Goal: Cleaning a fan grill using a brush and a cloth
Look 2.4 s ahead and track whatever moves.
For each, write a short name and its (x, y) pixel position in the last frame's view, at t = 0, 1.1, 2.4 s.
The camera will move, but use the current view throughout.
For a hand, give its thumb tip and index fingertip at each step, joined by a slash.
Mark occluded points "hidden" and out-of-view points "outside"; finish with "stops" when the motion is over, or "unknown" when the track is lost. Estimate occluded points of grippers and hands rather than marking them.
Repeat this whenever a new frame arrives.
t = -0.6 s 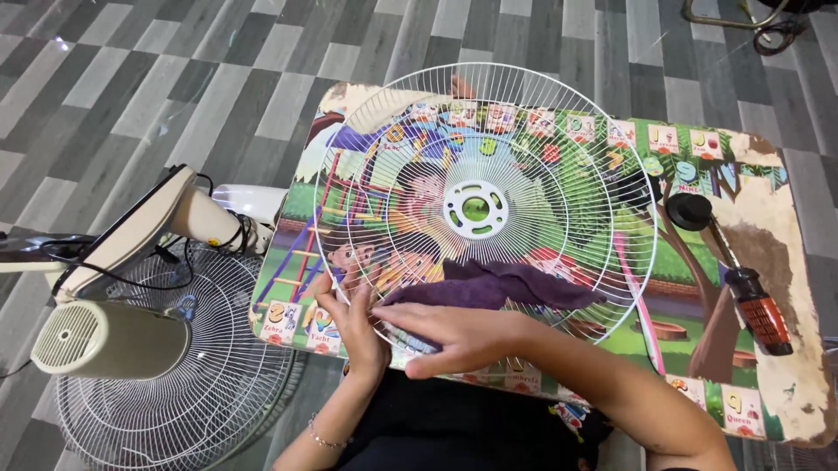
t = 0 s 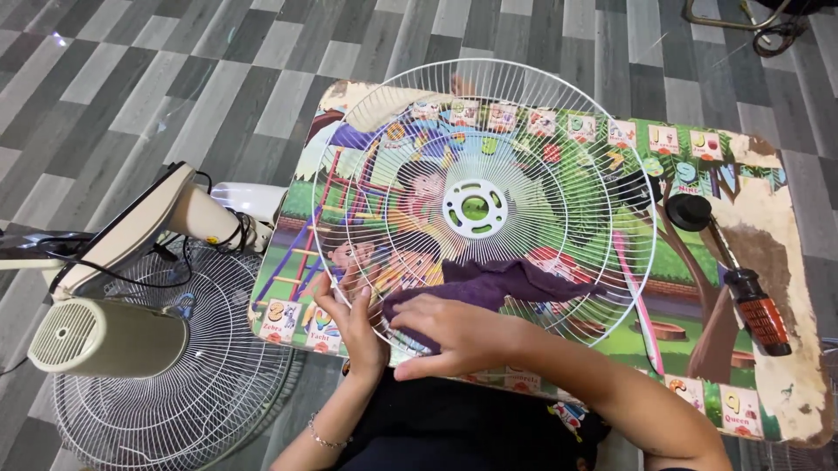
purple cloth: (487, 285) (474, 291) (448, 256)
left hand: (365, 286)/(328, 271) (340, 290)/(336, 271) (349, 293)/(347, 278)
right hand: (407, 380)/(398, 327) (404, 381)/(374, 313) (358, 306)/(359, 230)

